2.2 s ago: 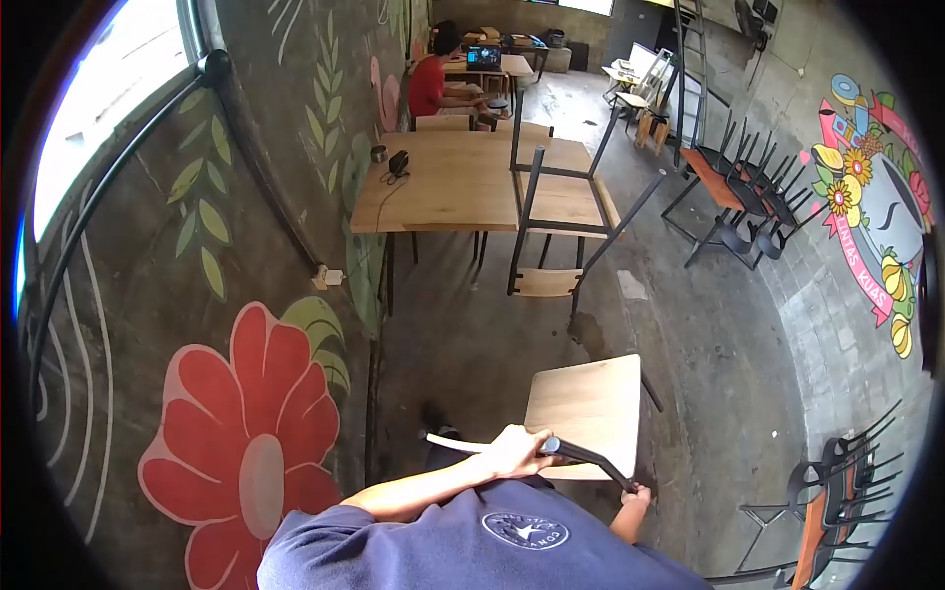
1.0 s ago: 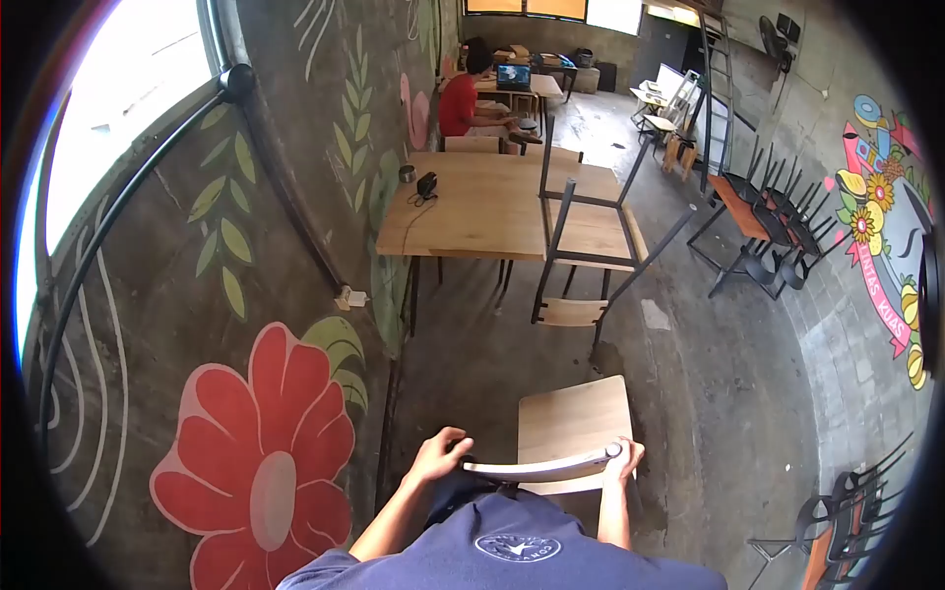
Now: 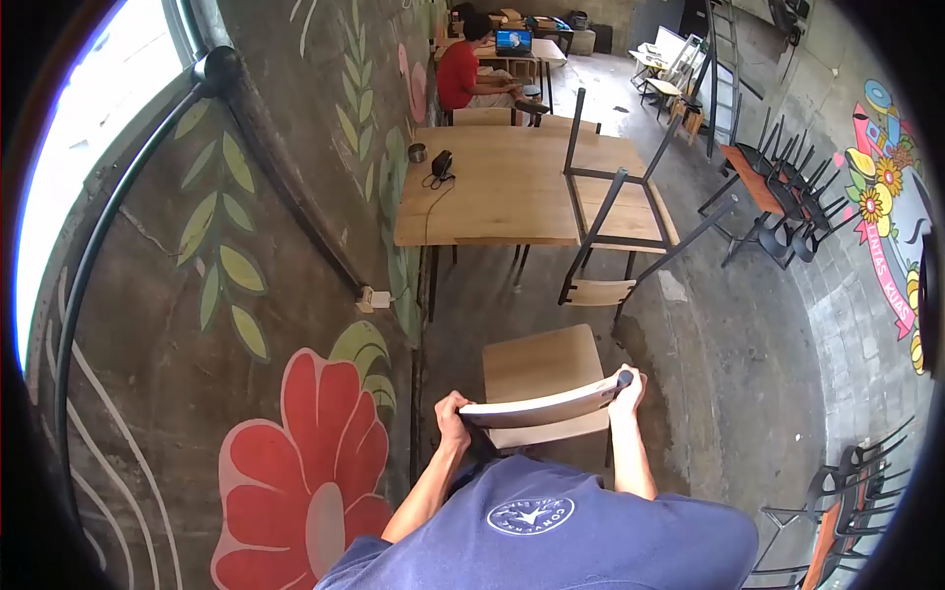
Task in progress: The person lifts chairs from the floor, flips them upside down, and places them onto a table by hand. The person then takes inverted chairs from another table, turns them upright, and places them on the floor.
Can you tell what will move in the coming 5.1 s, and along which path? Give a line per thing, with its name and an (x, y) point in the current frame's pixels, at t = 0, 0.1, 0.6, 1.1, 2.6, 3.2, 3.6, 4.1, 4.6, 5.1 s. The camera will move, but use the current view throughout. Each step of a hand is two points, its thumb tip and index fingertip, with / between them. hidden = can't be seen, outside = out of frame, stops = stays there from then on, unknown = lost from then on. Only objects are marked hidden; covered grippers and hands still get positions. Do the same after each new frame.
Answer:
wooden chair with black metal frame: (543, 388) (536, 381) (513, 367) (505, 376) (507, 387) (506, 381) (506, 383) (499, 360) (497, 314) (499, 277)
left hand: (460, 401)/(465, 408) (452, 395)/(456, 402) (443, 365)/(446, 377) (444, 369)/(449, 373) (450, 344)/(464, 352) (442, 351)/(466, 365) (442, 357)/(470, 367) (444, 379)/(466, 375) (442, 328)/(463, 328) (448, 279)/(466, 280)
right hand: (630, 366)/(627, 371) (629, 359)/(624, 364) (632, 353)/(621, 369) (602, 355)/(597, 364) (588, 347)/(582, 352) (588, 336)/(571, 349) (584, 345)/(563, 385) (587, 368)/(562, 375) (572, 327)/(550, 334) (565, 283)/(547, 287)

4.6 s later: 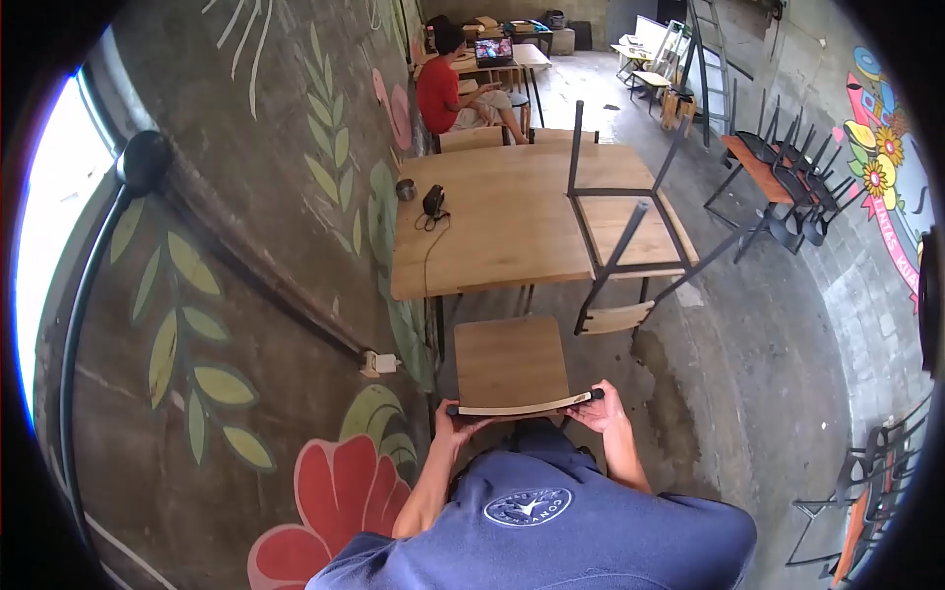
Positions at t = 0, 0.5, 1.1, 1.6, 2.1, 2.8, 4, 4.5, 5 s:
wooden chair with black metal frame: (512, 372) (510, 327) (509, 314) (505, 309) (505, 313) (507, 321) stops
left hand: (455, 403)/(478, 396) (455, 343)/(475, 339) (458, 318)/(475, 318) (454, 304)/(469, 308) (443, 313)/(464, 317) (491, 427)/(502, 422) (614, 244)/(619, 263) (624, 200)/(640, 215) (619, 204)/(629, 231)
right hand: (596, 385)/(573, 393) (583, 331)/(564, 337) (574, 304)/(557, 309) (566, 290)/(547, 296) (565, 294)/(545, 308) (613, 431)/(602, 437) (731, 267)/(733, 259) (728, 224)/(726, 229) (726, 228)/(727, 232)

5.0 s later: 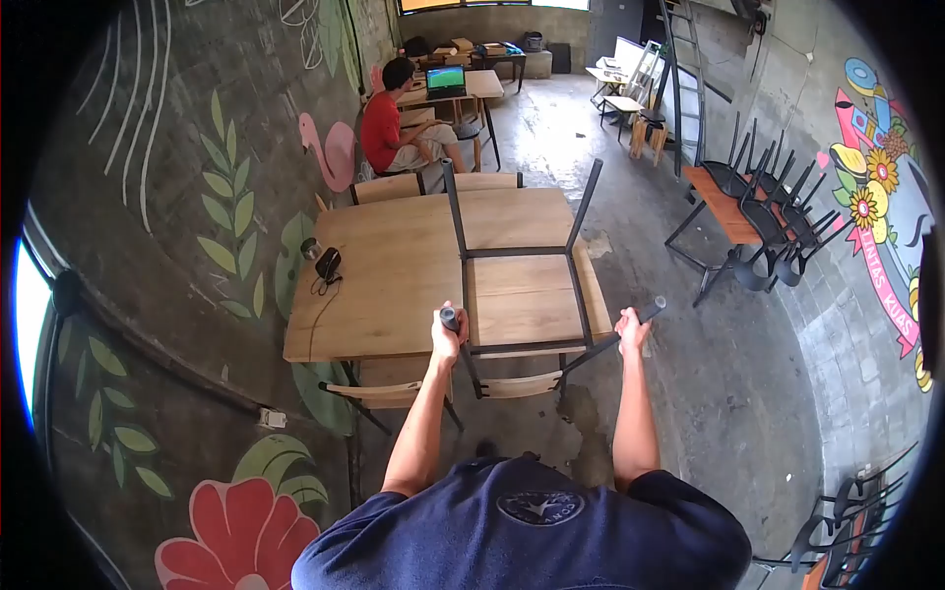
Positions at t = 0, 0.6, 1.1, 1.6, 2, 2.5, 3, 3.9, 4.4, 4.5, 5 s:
wooden chair with black metal frame: (524, 304) (528, 347) (534, 402) (539, 431) (527, 454) (503, 482) (497, 504) (490, 515) (494, 516) (493, 517) (503, 525)
left hand: (441, 301)/(458, 331) (417, 372)/(441, 402) (408, 453)/(436, 479) (432, 505)/(454, 529) (425, 520)/(454, 538) (385, 589)/outside outside outside outside outside (378, 567)/(374, 564)
right hand: (627, 308)/(628, 312) (626, 392)/(630, 398) (643, 467)/(648, 474) (654, 509)/(656, 516) (661, 519)/(664, 528) (646, 561)/(647, 569) outside outside outside outside outside

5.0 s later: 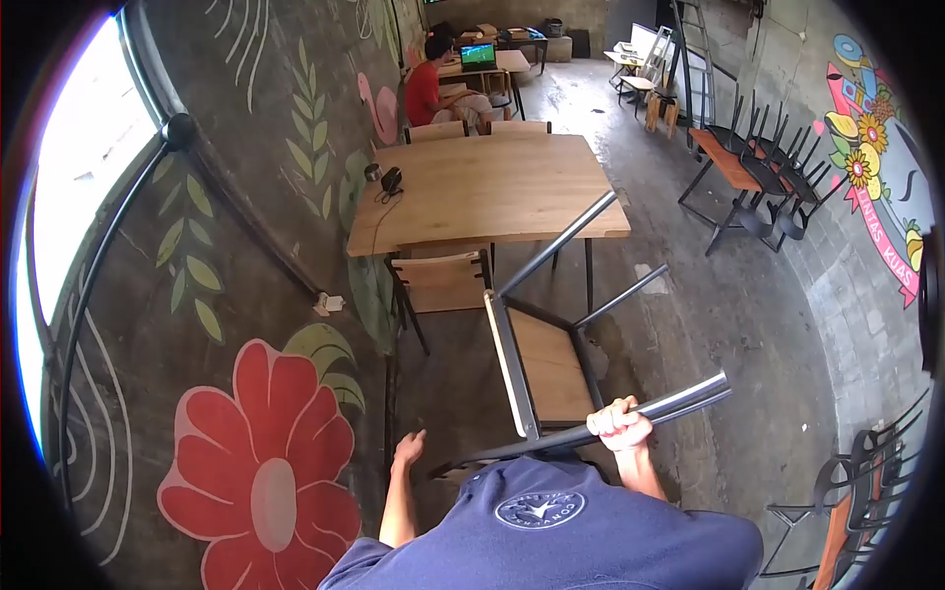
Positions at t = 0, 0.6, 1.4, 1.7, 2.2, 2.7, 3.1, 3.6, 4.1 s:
wooden chair with black metal frame: (549, 378) (590, 382) (636, 390) (628, 388) (610, 366) (605, 354) (607, 324) (588, 280) (571, 296)
left hand: (424, 433)/(417, 436) (436, 423)/(446, 430) (544, 415)/(527, 400) (584, 437)/(580, 421) (612, 423)/(611, 405) (504, 379)/(501, 383) (513, 363)/(533, 359) (507, 288)/(508, 295) (493, 295)/(494, 303)
right hand: (625, 420)/(629, 427) (669, 452)/(666, 460) (711, 457)/(711, 457) (695, 445)/(696, 442) (625, 396)/(623, 400) (644, 356)/(638, 367) (649, 313)/(647, 320) (656, 271)/(655, 274) (644, 289)/(642, 298)

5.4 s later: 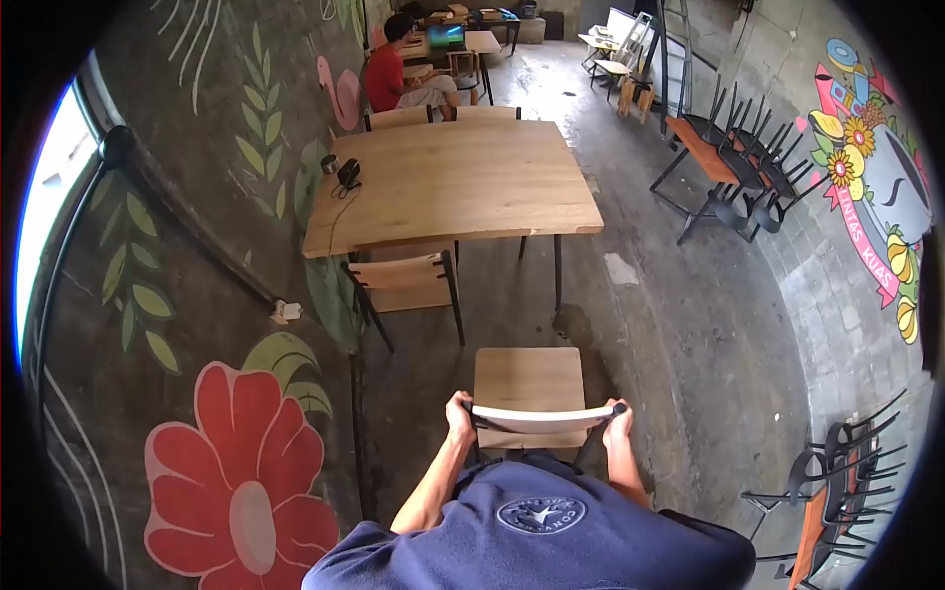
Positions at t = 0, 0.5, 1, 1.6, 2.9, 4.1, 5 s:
wooden chair with black metal frame: (530, 403) (525, 401) (533, 394) (537, 384) (525, 290) (517, 261) (513, 265)
left hand: (466, 395)/(466, 400) (465, 376)/(466, 384) (485, 357)/(498, 367) (497, 347)/(512, 356) (484, 276)/(492, 277) (476, 225)/(485, 229) (472, 235)/(477, 238)
right hand: (617, 401)/(618, 409) (608, 381)/(600, 383) (629, 371)/(610, 370) (622, 362)/(613, 391) (595, 274)/(602, 285) (574, 231)/(575, 239) (566, 238)/(566, 245)

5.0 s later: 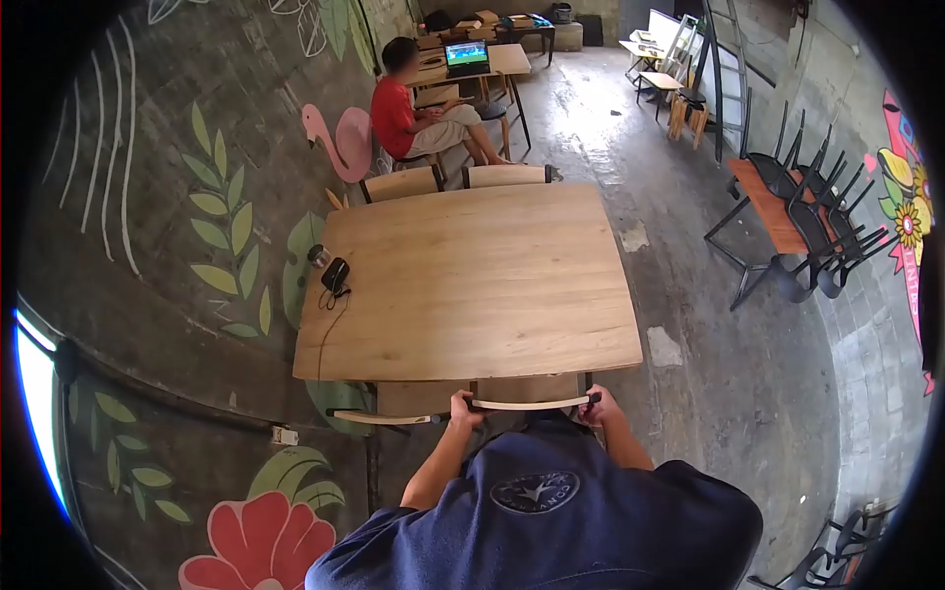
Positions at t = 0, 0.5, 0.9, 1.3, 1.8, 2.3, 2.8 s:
left hand: (471, 391)/(480, 386) (460, 413)/(471, 413) (473, 485)/(481, 473) (444, 571)/(446, 552) outside outside outside
right hand: (589, 389)/(588, 397) (599, 405)/(587, 415) (569, 448)/(567, 456) (549, 510)/(548, 519) (395, 589)/outside outside outside

